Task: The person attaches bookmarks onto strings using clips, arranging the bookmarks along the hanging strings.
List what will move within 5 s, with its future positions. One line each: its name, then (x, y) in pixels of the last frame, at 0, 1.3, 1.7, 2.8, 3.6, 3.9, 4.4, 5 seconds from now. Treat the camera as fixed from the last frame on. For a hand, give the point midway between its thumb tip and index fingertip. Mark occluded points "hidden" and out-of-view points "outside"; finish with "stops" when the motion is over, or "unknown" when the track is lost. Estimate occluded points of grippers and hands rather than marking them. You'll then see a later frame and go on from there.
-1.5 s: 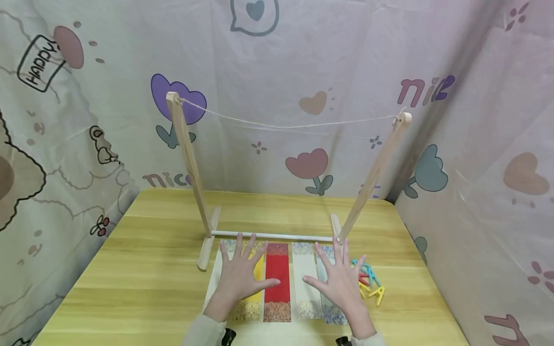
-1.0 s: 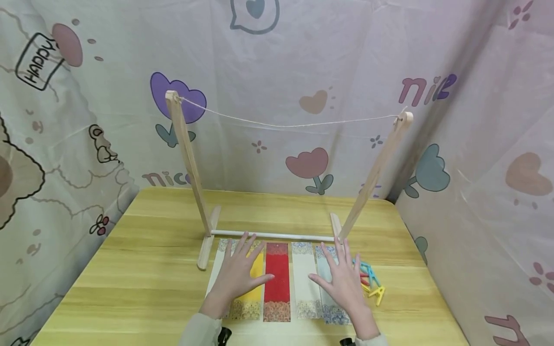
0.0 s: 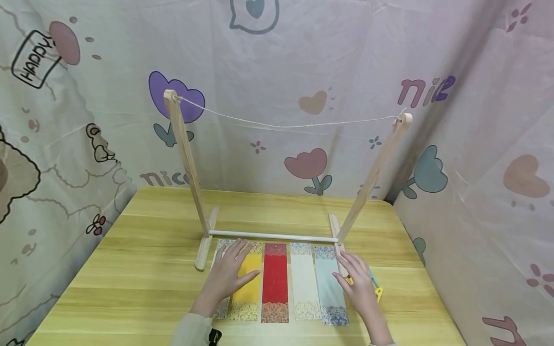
left hand: (250, 261) (241, 262) (238, 262) (233, 263) (229, 259) (228, 259) stops
right hand: (331, 269) (347, 282) (348, 286) (354, 291) stops

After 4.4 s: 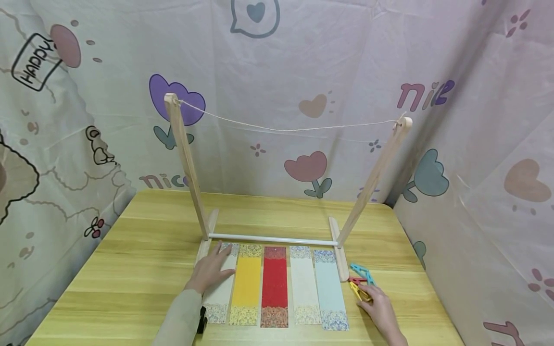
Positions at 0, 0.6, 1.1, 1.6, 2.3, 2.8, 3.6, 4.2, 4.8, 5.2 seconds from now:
cream bookmark with patterned ends: (221, 284) (221, 284) (221, 282) (220, 282) (218, 279) (220, 275) (229, 261) (240, 251) (253, 247) (263, 241)
yellow clothespin: (357, 290) (357, 291) (358, 291) (357, 291) (357, 289) (361, 280) (370, 257) (372, 240) (380, 211) (378, 196)
left hand: (226, 261) (226, 258) (220, 256) (215, 262) (215, 254) (215, 247) (228, 237) (241, 230) (256, 226) (265, 221)
right hand: (354, 298) (354, 298) (354, 299) (355, 299) (357, 295) (364, 282) (374, 259) (377, 241) (385, 215) (383, 198)

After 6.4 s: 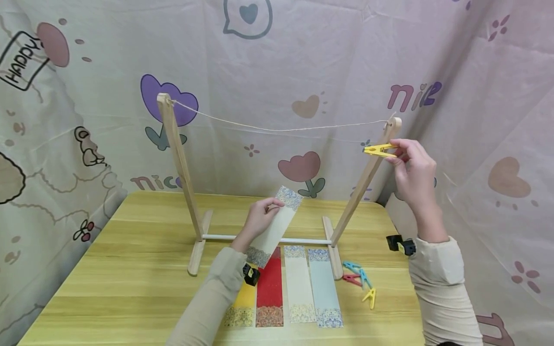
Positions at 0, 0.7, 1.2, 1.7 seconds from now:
cream bookmark with patterned ends: (274, 227) (287, 216) (298, 202) (311, 193)
yellow clothespin: (378, 151) (382, 126) (380, 122) (378, 118)
left hand: (276, 207) (289, 196) (302, 184) (315, 176)
right hand: (386, 147) (389, 119) (386, 114) (383, 110)

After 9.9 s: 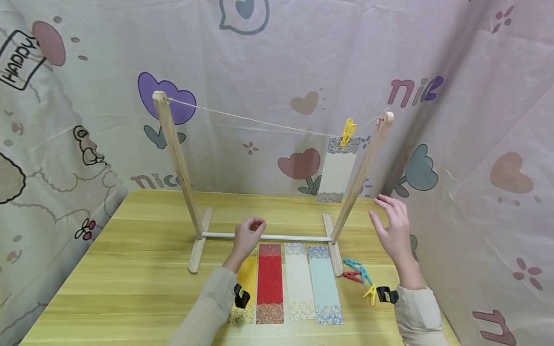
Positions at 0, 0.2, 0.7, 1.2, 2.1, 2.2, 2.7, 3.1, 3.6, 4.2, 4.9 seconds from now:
left hand: (260, 225) (257, 228) (253, 233) (253, 237) (252, 247) (251, 248) (251, 254) (251, 258) (250, 261) stops
right hand: (369, 207) (368, 213) (363, 229) (360, 243) (356, 262) (355, 264) (356, 270) (355, 275) (355, 279) stops

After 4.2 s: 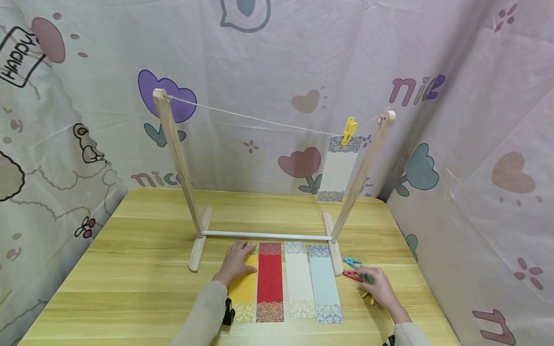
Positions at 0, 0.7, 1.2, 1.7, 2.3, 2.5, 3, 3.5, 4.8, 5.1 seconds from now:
yellow bookmark with patterned ends: (244, 283) (245, 284) (245, 285) (245, 285) (244, 281) (244, 280) (244, 277) (246, 273) (250, 263) (251, 261)
red clothespin: (352, 276) (352, 275) (352, 275) (354, 273) (355, 271) (354, 270) (353, 266) (354, 261) (350, 242) (350, 236)
left hand: (250, 261) (249, 262) (248, 262) (249, 260) (247, 252) (247, 252) (245, 250) (246, 248) (251, 238) (253, 237)
right hand: (353, 282) (353, 280) (352, 278) (352, 275) (353, 272) (353, 271) (352, 269) (354, 265) (351, 244) (351, 239)

